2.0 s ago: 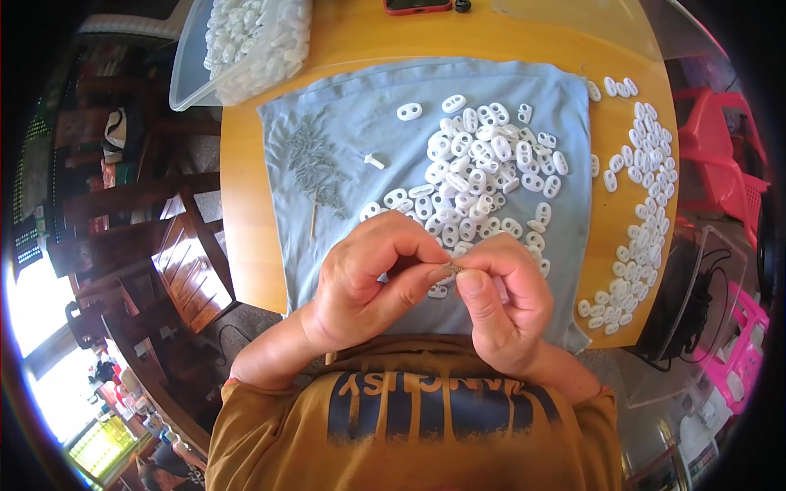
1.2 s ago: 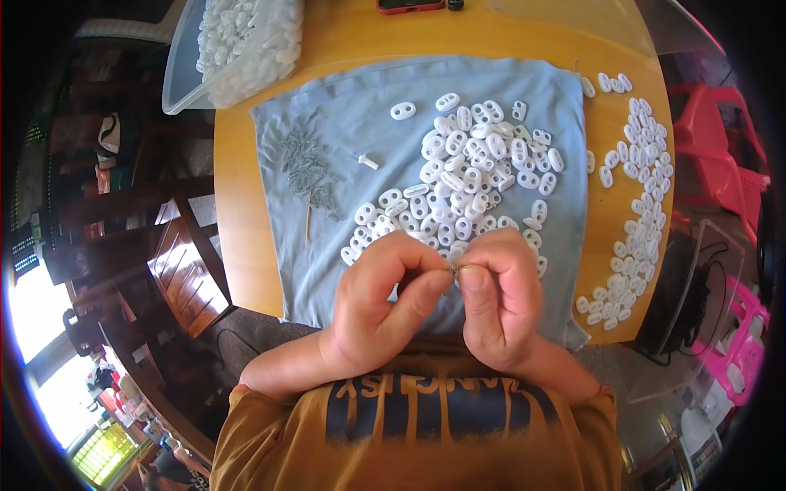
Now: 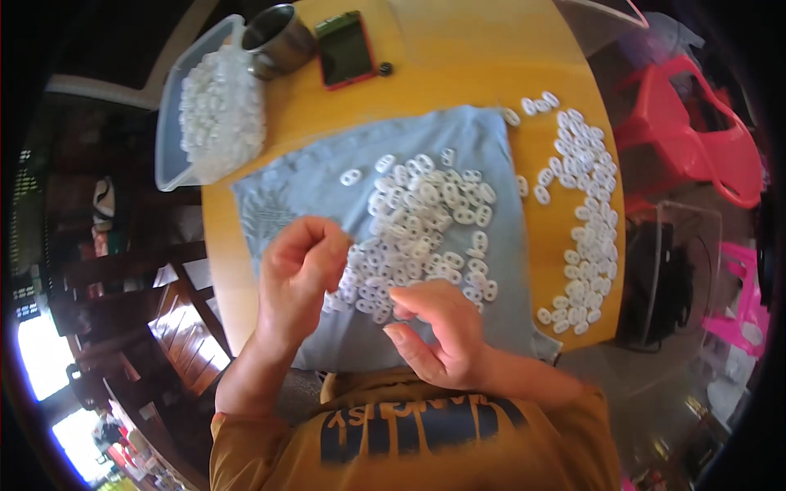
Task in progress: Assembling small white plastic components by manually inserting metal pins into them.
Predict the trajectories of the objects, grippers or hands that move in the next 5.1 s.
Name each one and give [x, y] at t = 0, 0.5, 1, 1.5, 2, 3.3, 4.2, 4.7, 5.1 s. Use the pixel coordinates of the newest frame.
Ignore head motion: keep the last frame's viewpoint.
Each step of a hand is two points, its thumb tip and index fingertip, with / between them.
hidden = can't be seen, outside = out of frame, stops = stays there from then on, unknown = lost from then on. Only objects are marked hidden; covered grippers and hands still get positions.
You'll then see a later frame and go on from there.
left hand: [337, 238]/[341, 247] [313, 126]/[314, 123] [305, 126]/[308, 116] [323, 158]/[326, 145] [326, 202]/[338, 181] [334, 166]/[334, 154] [333, 237]/[340, 230] [301, 226]/[304, 198] [269, 228]/[276, 201]
right hand: [392, 324]/[392, 294] [383, 337]/[367, 324] [383, 350]/[369, 339] [383, 353]/[371, 336] [383, 352]/[373, 335] [381, 350]/[370, 336] [381, 347]/[370, 336] [385, 344]/[371, 333] [388, 345]/[374, 331]

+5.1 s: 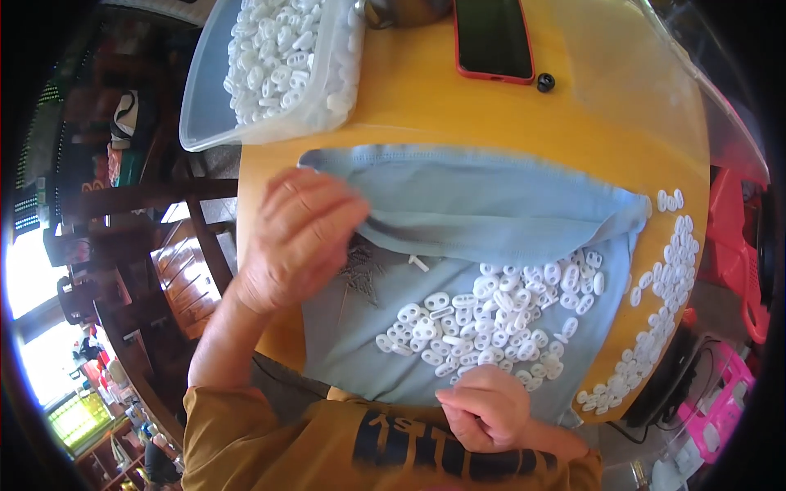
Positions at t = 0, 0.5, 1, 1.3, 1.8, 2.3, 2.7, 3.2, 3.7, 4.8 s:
left hand: [334, 228]/[359, 203] [318, 163]/[324, 144] [326, 264]/[337, 243] [353, 324]/[360, 281] [349, 290]/[353, 264] [376, 273]/[374, 263] [358, 258]/[363, 256] [365, 254]/[368, 247] [387, 340]/[392, 347] [413, 268]/[419, 257]
right hand: [446, 403]/[442, 393] [509, 397]/[512, 381] [548, 321]/[551, 305] [545, 349]/[545, 339] [482, 387]/[477, 382] [445, 394]/[437, 389] [441, 396]/[436, 390] [435, 397]/[428, 392] [443, 409]/[447, 390] [461, 417]/[461, 414]

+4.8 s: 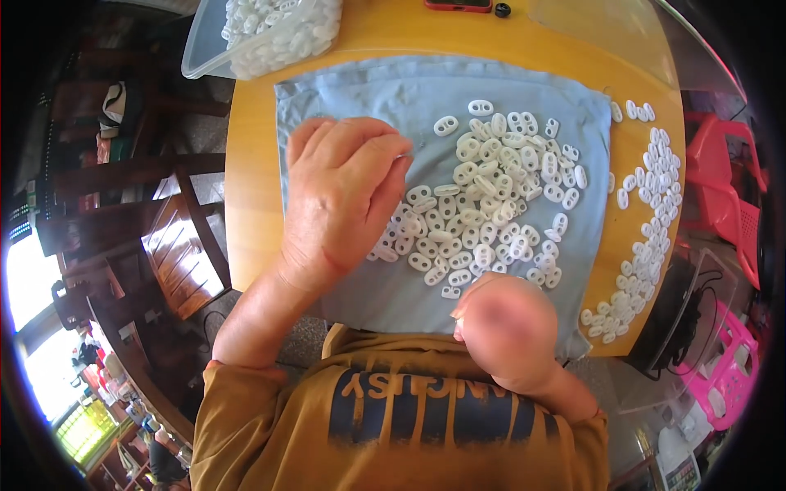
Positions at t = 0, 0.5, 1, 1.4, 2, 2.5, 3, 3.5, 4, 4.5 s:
small metal spring: hidden [566, 301] [545, 304] [529, 302] [515, 297] [493, 288] [491, 285] [486, 283] [460, 267] [465, 268]
white plastic cord lock insert: hidden hidden hidden hidden [463, 280] [481, 282] [480, 281] [480, 282] [445, 261] [450, 260]
left hand: [395, 162]/[400, 147] [403, 283]/[424, 266] [409, 273]/[432, 259] [419, 272]/[448, 253] [441, 288]/[451, 276] [470, 294]/[481, 273] [468, 291]/[478, 275] [464, 290]/[479, 275] [438, 277]/[438, 250] [441, 276]/[446, 249]
right hand: [462, 324]/[461, 318] [566, 298]/[566, 294] [545, 305]/[549, 301] [533, 302]/[534, 299] [521, 298]/[519, 294] [503, 294]/[498, 284] [495, 293]/[494, 285] [487, 294]/[488, 284] [538, 249]/[545, 229] [544, 246]/[549, 224]

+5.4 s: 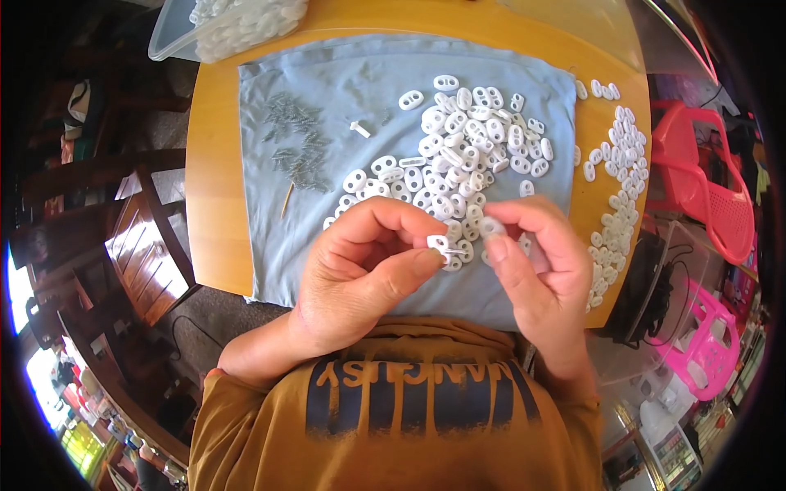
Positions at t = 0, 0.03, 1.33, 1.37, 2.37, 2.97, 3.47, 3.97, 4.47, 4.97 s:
white plastic cord lock insert: [437, 243] [441, 244] [444, 239] [445, 239] [453, 247] [452, 255] [455, 241] [397, 161] hidden hidden
white oval cord lock shell: [491, 228] [485, 232] [472, 223] [471, 223] [461, 233] [456, 251] [456, 239] [397, 160] hidden hidden
left hand: [425, 263]/[430, 227] [427, 263]/[433, 227] [438, 256]/[438, 232] [438, 255]/[438, 231] [442, 265]/[449, 196] [435, 273]/[448, 225] [443, 266]/[456, 227] [364, 163]/[383, 135] outside outside
right hand: [494, 241]/[494, 219] [489, 244]/[486, 223] [492, 242]/[490, 212] [491, 243]/[490, 214] [465, 258]/[472, 224] [453, 273]/[458, 235] [457, 262]/[460, 234] [456, 260]/[462, 224] [454, 257]/[445, 244] [447, 266]/[435, 255]

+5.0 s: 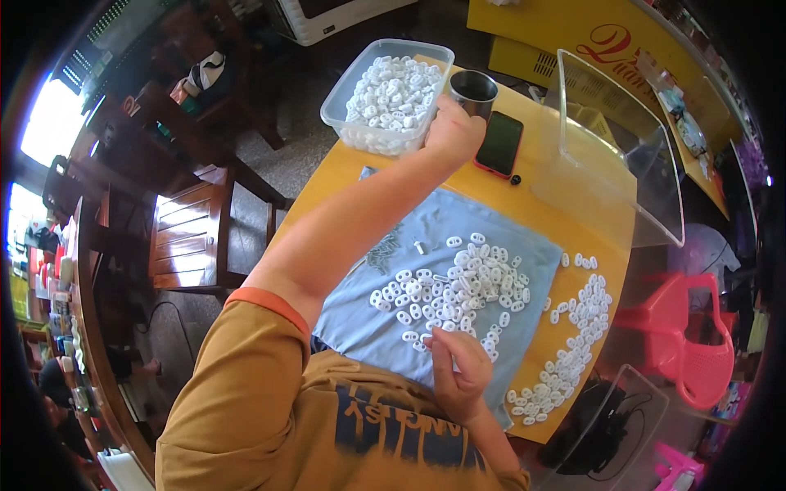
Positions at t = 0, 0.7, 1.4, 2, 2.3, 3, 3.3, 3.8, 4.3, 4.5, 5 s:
stainless steel mug: [473, 95] [471, 93] [304, 147] [103, 340] [97, 376] [71, 371] [83, 392] [100, 419] stops
left hand: [473, 121]/[450, 109] [489, 105]/[491, 117] [286, 161]/[300, 184] [106, 351]/[115, 356] [96, 390]/[104, 390] [69, 384]/[75, 387] [83, 403]/[89, 404] [101, 427]/[107, 426] [111, 399]/[112, 409] [115, 396]/[115, 408] [163, 330]/[163, 326]
right hand: [439, 343]/[435, 330] [435, 345]/[433, 334] [446, 342]/[438, 327] [435, 345]/[436, 328] [434, 350]/[435, 331] [420, 330]/[416, 313] [420, 333]/[417, 316] [415, 336]/[412, 319] unknown

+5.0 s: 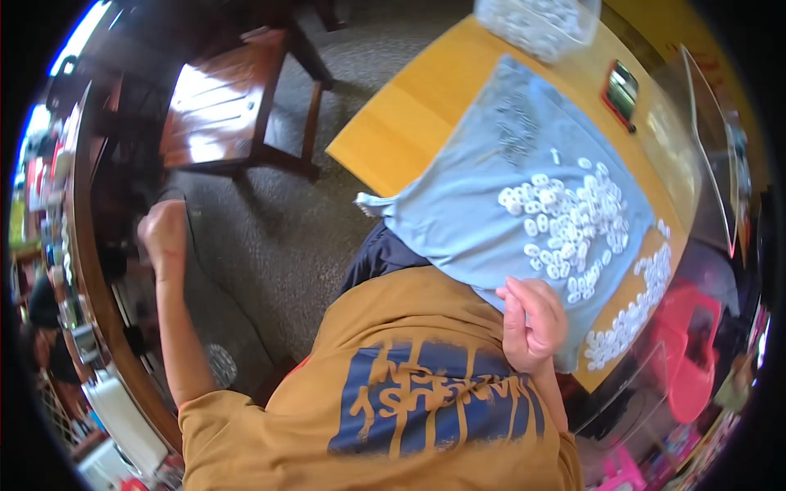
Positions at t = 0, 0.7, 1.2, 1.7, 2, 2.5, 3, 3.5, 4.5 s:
light blue cloth: [522, 203] [522, 203] [534, 211] [539, 210] stops
left hand: [175, 208]/[175, 202] [349, 222]/[349, 214] [377, 220]/[379, 202] [342, 198]/[349, 178] [302, 164]/[303, 147] [546, 142]/[558, 134] [487, 151]/[496, 141] [481, 172]/[498, 164] [503, 156]/[507, 155]
right hand: [515, 292]/[512, 278] [551, 324]/[557, 311] [546, 310]/[554, 297] [545, 309]/[552, 292] stops

